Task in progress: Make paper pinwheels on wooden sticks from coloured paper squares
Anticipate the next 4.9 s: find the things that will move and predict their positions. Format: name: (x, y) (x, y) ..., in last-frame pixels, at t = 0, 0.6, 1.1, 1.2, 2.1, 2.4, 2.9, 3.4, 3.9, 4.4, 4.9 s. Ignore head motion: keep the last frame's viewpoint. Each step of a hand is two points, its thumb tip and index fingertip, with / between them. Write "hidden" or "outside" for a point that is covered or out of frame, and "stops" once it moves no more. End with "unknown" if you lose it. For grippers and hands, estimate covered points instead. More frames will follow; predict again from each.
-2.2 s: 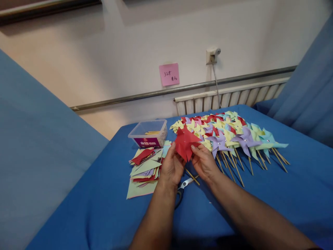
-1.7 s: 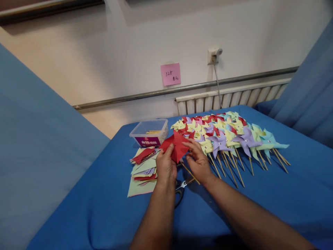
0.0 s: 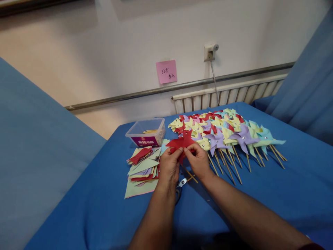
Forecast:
red paper pinwheel: (182, 144) (182, 144) (182, 144) (180, 143) (186, 145) (186, 146) (175, 147) (176, 147) (180, 146) stops
left hand: (184, 148)/(180, 148) (184, 148)/(180, 149) (184, 148)/(180, 147) (182, 147)/(177, 147) (184, 149)/(180, 144) (187, 150)/(187, 151) (174, 146)/(172, 146) (177, 149)/(175, 149) (181, 149)/(179, 148) stops
right hand: (184, 149)/(186, 153) (184, 149)/(186, 153) (184, 149)/(186, 153) (184, 148)/(187, 146) (187, 146)/(192, 140) (188, 146)/(193, 141) (187, 150)/(189, 138) (181, 153)/(181, 153) (185, 149)/(187, 152) stops

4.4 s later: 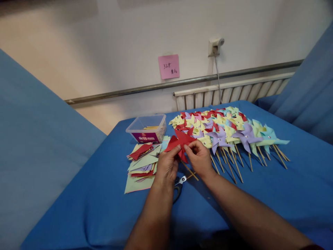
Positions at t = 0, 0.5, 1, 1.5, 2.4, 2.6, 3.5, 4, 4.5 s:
left hand: (183, 145)/(181, 144) (183, 146)/(181, 145) (184, 146)/(182, 145) (184, 146)/(181, 145) (182, 145)/(181, 145) (183, 147)/(182, 144) (183, 148)/(181, 151) (187, 147)/(183, 144) (175, 144)/(173, 143)
right hand: (185, 146)/(188, 150) (185, 146)/(190, 151) (186, 146)/(190, 151) (186, 146)/(190, 151) (186, 146)/(190, 143) (191, 140)/(195, 134) (184, 149)/(186, 143) (187, 144)/(190, 139) (190, 144)/(191, 137)

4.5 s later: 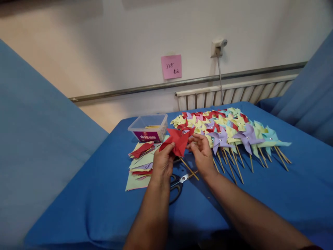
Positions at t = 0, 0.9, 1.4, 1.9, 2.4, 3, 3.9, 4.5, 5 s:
red paper pinwheel: (179, 141) (183, 141) (184, 141) (183, 142) (187, 152) (188, 142) (179, 142) (182, 143) (181, 143)
left hand: (176, 143)/(174, 142) (183, 146)/(181, 145) (185, 147)/(182, 145) (184, 147)/(182, 144) (185, 157)/(185, 156) (190, 147)/(186, 145) (177, 145)/(175, 144) (183, 147)/(181, 146) (182, 147)/(181, 145)
right hand: (191, 144)/(192, 137) (186, 146)/(188, 149) (186, 146)/(189, 150) (187, 145)/(191, 144) (185, 154)/(185, 147) (189, 143)/(191, 140) (184, 149)/(184, 148) (184, 147)/(186, 149) (185, 147)/(188, 150)

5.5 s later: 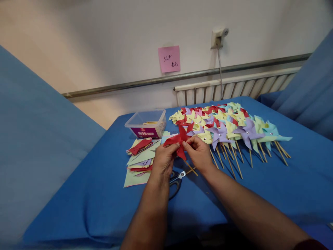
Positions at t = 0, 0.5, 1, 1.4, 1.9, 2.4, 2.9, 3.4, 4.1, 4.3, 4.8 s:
red paper pinwheel: (181, 140) (181, 139) (181, 139) (180, 140) (179, 139) (164, 135) (158, 135) (161, 134) (164, 135) (171, 136) (179, 136)
left hand: (182, 144)/(179, 143) (182, 145)/(180, 142) (182, 143)/(179, 143) (180, 143)/(177, 142) (178, 141)/(175, 140) (166, 137)/(162, 137) (160, 136)/(157, 136) (162, 137)/(158, 136) (165, 137)/(162, 137) (171, 138)/(169, 139) (178, 140)/(175, 140)
right hand: (183, 142)/(186, 146) (183, 143)/(186, 146) (182, 144)/(186, 144) (184, 141)/(187, 140) (183, 142)/(184, 144) (184, 165)/(183, 165) (183, 164)/(182, 165) (185, 164)/(182, 164) (182, 155)/(182, 156) (181, 149)/(178, 149) (184, 145)/(182, 147)

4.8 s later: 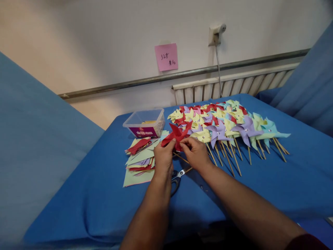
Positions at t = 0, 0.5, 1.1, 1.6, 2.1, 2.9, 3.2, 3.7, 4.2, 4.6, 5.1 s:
right hand: (182, 144)/(180, 146) (190, 168)/(188, 170) (208, 191)/(203, 193) (211, 187)/(205, 189) (209, 181)/(209, 186) (180, 143)/(179, 145) (183, 141)/(182, 142) (185, 141)/(184, 142) stops

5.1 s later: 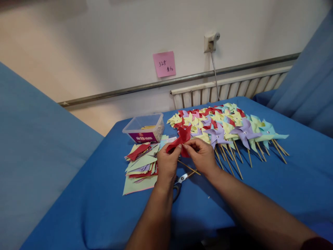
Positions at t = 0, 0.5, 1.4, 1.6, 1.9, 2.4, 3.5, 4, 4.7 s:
red paper pinwheel: (182, 140) (183, 140) (185, 141) (185, 141) (185, 142) (186, 142) (189, 139) (182, 140) (176, 139)
left hand: (182, 145)/(180, 143) (183, 147)/(182, 144) (183, 146)/(182, 144) (183, 146)/(181, 144) (184, 146)/(181, 145) (185, 147)/(182, 145) (178, 149)/(169, 142) (189, 150)/(188, 143) (178, 143)/(178, 144)
right hand: (186, 145)/(185, 147) (187, 145)/(186, 147) (184, 146)/(186, 142) (184, 146)/(185, 144) (185, 146)/(186, 143) (185, 145)/(187, 144) (193, 143)/(191, 140) (191, 145)/(187, 143) (184, 153)/(177, 144)

